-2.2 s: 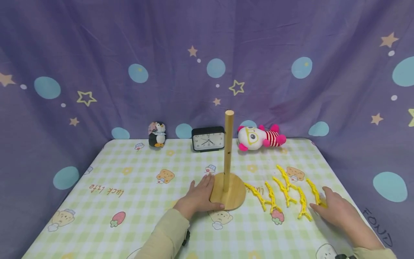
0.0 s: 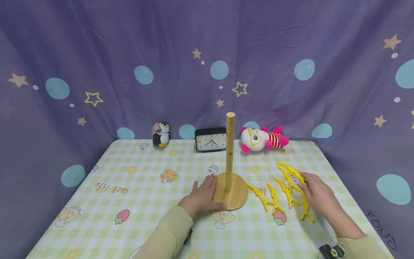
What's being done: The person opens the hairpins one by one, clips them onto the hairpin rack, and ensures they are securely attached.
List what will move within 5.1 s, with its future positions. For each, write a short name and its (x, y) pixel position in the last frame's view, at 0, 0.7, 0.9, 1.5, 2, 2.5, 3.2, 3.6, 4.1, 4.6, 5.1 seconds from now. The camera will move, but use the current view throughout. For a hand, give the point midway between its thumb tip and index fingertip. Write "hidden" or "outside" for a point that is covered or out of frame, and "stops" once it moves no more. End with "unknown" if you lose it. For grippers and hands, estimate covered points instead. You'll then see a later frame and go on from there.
yellow hair clip: (292, 171) (254, 172) (245, 175) (229, 179) (230, 181) stops
yellow hair clip: (305, 204) (305, 204) (305, 204) (305, 204) (305, 204) (305, 204) (305, 204) (305, 202) (306, 200) (303, 181) (277, 173)
right hand: (293, 179) (259, 179) (249, 180) (233, 181) (233, 182) (258, 182) (297, 206) (297, 215) (300, 214) (299, 193) (279, 181)

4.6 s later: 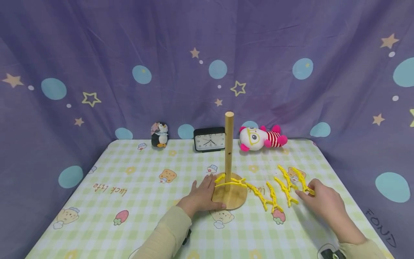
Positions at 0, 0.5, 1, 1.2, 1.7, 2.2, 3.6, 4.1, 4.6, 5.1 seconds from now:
yellow hair clip: (302, 181) (277, 172) (252, 170) (243, 171) (229, 176) (230, 181) stops
right hand: (298, 192) (278, 181) (257, 177) (249, 177) (234, 179) (237, 180) (286, 184) (284, 188) (285, 188) (285, 176)

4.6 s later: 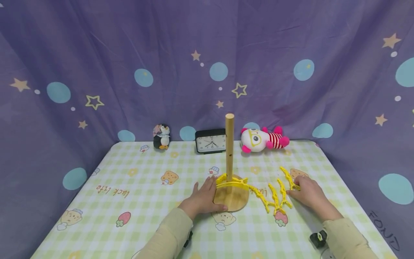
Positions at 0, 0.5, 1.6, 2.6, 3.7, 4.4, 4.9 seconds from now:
yellow hair clip: (289, 178) (286, 175) (247, 172) (229, 178) stops
right hand: (287, 190) (287, 177) (252, 177) (232, 178) (268, 182) (279, 196) (279, 199)

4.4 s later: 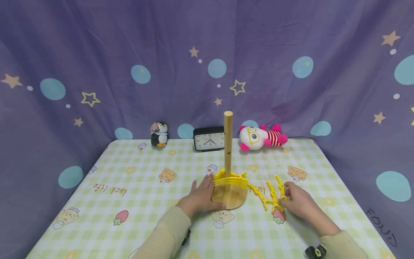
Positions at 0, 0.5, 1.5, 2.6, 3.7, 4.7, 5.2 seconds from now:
yellow hair clip: (282, 189) (282, 187) (278, 183) (246, 169) (230, 176) stops
right hand: (277, 194) (277, 197) (279, 190) (251, 173) (235, 172) (265, 198) (266, 206)

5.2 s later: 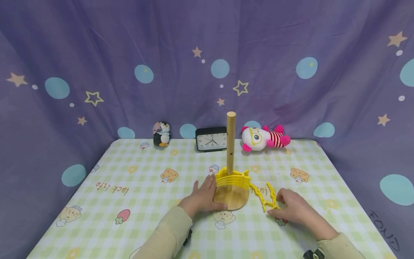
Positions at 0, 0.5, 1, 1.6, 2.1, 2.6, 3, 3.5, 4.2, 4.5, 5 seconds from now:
yellow hair clip: (273, 196) (273, 196) (273, 193) (269, 169) (253, 165) (235, 168) (231, 171) stops
right hand: (268, 207) (267, 211) (271, 205) (270, 178) (259, 172) (241, 170) (236, 173) (243, 169) (256, 195) (256, 201) (256, 206)

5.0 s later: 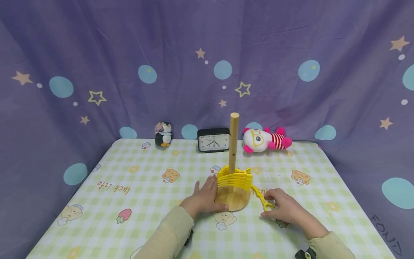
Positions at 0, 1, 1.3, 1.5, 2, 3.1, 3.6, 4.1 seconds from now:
yellow hair clip: (261, 196) (262, 193) (266, 189) (268, 185) (272, 169) (239, 166) (235, 171) (235, 170)
right hand: (257, 207) (261, 202) (267, 195) (271, 190) (273, 173) (241, 169) (237, 170) (249, 170)

